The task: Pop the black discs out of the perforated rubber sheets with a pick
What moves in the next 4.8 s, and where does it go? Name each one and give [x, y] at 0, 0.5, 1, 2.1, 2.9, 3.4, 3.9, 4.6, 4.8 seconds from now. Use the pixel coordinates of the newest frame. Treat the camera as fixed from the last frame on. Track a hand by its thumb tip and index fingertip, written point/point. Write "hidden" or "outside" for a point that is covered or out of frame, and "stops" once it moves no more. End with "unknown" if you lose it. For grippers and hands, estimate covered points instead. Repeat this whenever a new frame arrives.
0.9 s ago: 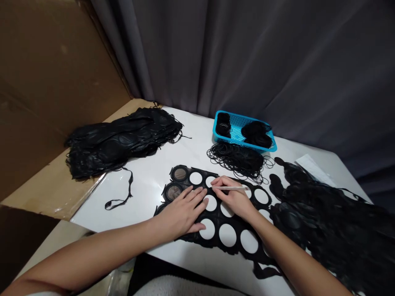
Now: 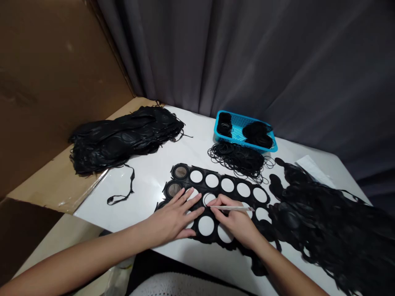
white pick tool: [231, 208] [228, 216] [218, 235] [261, 232] [225, 260] [232, 237] [230, 245] [230, 245] [223, 278]
bunch of thin black rubber rings: [207, 201] [207, 202] [207, 200] [226, 215] [208, 228] stops
left hand: [194, 235]/[205, 209] [193, 233]/[206, 210] [193, 232]/[205, 210] [190, 259]/[202, 241] stops
right hand: [213, 206]/[215, 212] [212, 209]/[213, 216] [215, 210]/[207, 210] [229, 221]/[229, 226] [211, 245]/[208, 250] [212, 236]/[214, 243] [211, 240]/[212, 246] [212, 241]/[213, 246] [213, 244]/[204, 246]

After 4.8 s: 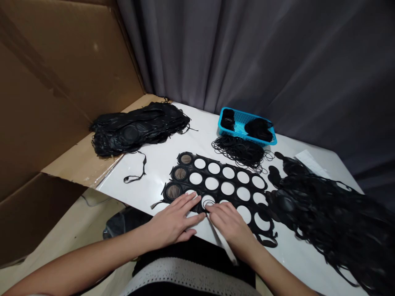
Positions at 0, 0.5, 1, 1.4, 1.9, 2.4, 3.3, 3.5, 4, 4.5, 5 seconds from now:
white pick tool: [222, 241] [248, 179] [241, 189] [235, 192] [213, 200] [207, 209] [235, 165] [230, 168] [216, 178] [212, 182] [210, 187]
bunch of thin black rubber rings: [209, 204] [225, 187] [218, 198] [214, 199] [193, 197] [191, 199] [214, 167] [210, 171] [198, 176] [194, 179] [196, 173]
left hand: [193, 229]/[206, 215] [197, 229]/[207, 211] [218, 199]/[221, 181] [209, 198]/[212, 186] [181, 222]/[189, 209] [179, 222]/[188, 211] [178, 222]/[188, 212] [184, 209]/[191, 201] [188, 200]/[193, 189] [187, 202]/[193, 189] [185, 203]/[193, 189]
right hand: [214, 216]/[206, 217] [229, 181]/[238, 187] [221, 197]/[226, 198] [226, 196]/[228, 197] [196, 201]/[199, 207] [194, 208]/[195, 214] [218, 162]/[222, 168] [212, 169]/[219, 172] [200, 179]/[206, 183] [198, 183]/[201, 187] [208, 175]/[201, 175]

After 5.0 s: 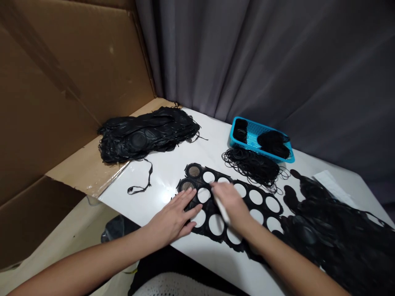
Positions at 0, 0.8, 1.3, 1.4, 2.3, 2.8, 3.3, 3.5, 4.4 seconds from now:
white pick tool: [221, 207] [226, 182] [218, 203] [226, 181] [248, 165] [251, 157] [247, 132] [253, 135] [254, 137]
bunch of thin black rubber rings: [206, 189] [209, 178] [209, 177] [216, 165] [222, 174] [223, 167] [236, 132] hidden hidden
left hand: [192, 221]/[201, 207] [205, 207]/[206, 187] [203, 207]/[207, 187] [202, 207]/[206, 187] [219, 174]/[215, 161] [209, 164]/[207, 157] [196, 149]/[196, 150] [194, 152]/[195, 151] [168, 174]/[174, 175]
right hand: [219, 193]/[212, 191] [211, 183]/[215, 187] [212, 187]/[207, 187] [223, 171]/[219, 170] [228, 171]/[236, 174] [233, 161]/[241, 164] [237, 132]/[240, 134] [239, 135]/[242, 139] [244, 135]/[248, 138]

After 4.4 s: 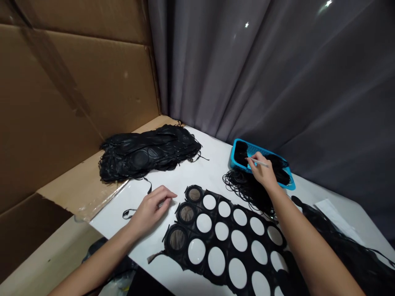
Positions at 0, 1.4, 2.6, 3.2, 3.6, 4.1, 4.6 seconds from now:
white pick tool: [257, 162] [208, 196] [204, 217] [203, 227] [212, 234] [198, 249] [197, 249]
perforated black rubber sheet: [230, 240] [229, 243] [227, 244] [227, 244] [228, 252] [230, 258] [230, 257]
left hand: [170, 198]/[177, 199] [192, 233]/[197, 215] [179, 247]/[186, 228] [180, 247]/[188, 229] [169, 262]/[177, 250] [166, 280]/[175, 262] [166, 278]/[175, 261]
right hand: [247, 159]/[251, 163] [196, 200]/[198, 204] [191, 220]/[194, 225] [203, 211]/[196, 211] [195, 230]/[198, 239] [182, 252]/[187, 262] [181, 252]/[187, 262]

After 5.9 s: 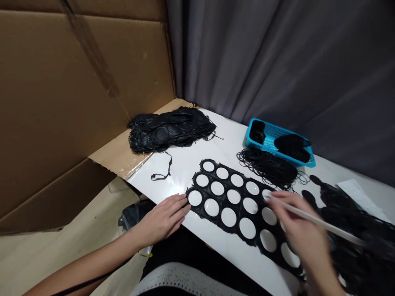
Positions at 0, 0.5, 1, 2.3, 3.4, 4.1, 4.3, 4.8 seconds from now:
white pick tool: [314, 220] [209, 206] [205, 224] [213, 194] [221, 170] [259, 122] [281, 116] [293, 118]
perforated black rubber sheet: [241, 205] [239, 204] [240, 205] [239, 201] [238, 203] [238, 197] stops
small bunch of black rubber rings: hidden hidden [192, 197] [201, 178] [207, 165] [236, 130] [254, 128] [266, 125]
left hand: [183, 217]/[192, 208] [182, 218]/[193, 209] [182, 220]/[193, 209] [198, 205]/[203, 196] [207, 190]/[209, 180] [202, 182]/[207, 180] [200, 176]/[206, 176] [200, 174]/[206, 175]
right hand: [275, 203]/[274, 206] [197, 204]/[199, 211] [203, 201]/[194, 201] [209, 180]/[204, 181] [210, 170]/[209, 173] [243, 124]/[247, 129] [256, 119]/[264, 123] [270, 118]/[277, 122]

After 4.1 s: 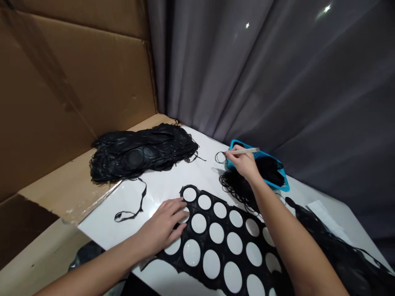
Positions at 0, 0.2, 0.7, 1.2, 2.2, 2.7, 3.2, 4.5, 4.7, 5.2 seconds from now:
white pick tool: [243, 151] [261, 146] [272, 148] [258, 158] [345, 294] [289, 230] [258, 208] [308, 240] stops
perforated black rubber sheet: [225, 242] [225, 241] [227, 242] [227, 242] [237, 243] [232, 245] [230, 245] [237, 234] [231, 235] [229, 234]
small bunch of black rubber rings: [220, 157] [238, 155] [248, 152] [239, 158] hidden hidden hidden hidden hidden hidden
left hand: [184, 222]/[190, 218] [181, 216]/[189, 215] [182, 213]/[189, 213] [183, 212]/[188, 214] [211, 220]/[214, 219] [189, 222]/[194, 221] [213, 257]/[224, 230] [246, 264]/[261, 238] [258, 280]/[277, 254] [256, 278]/[275, 254]
right hand: [227, 152]/[232, 157] [239, 147]/[246, 151] [252, 145]/[258, 150] [241, 159]/[244, 163] [306, 272]/[304, 279] [263, 219]/[262, 221] [240, 204]/[240, 207] [285, 234]/[283, 237] [285, 234]/[284, 239] [284, 234]/[287, 241]

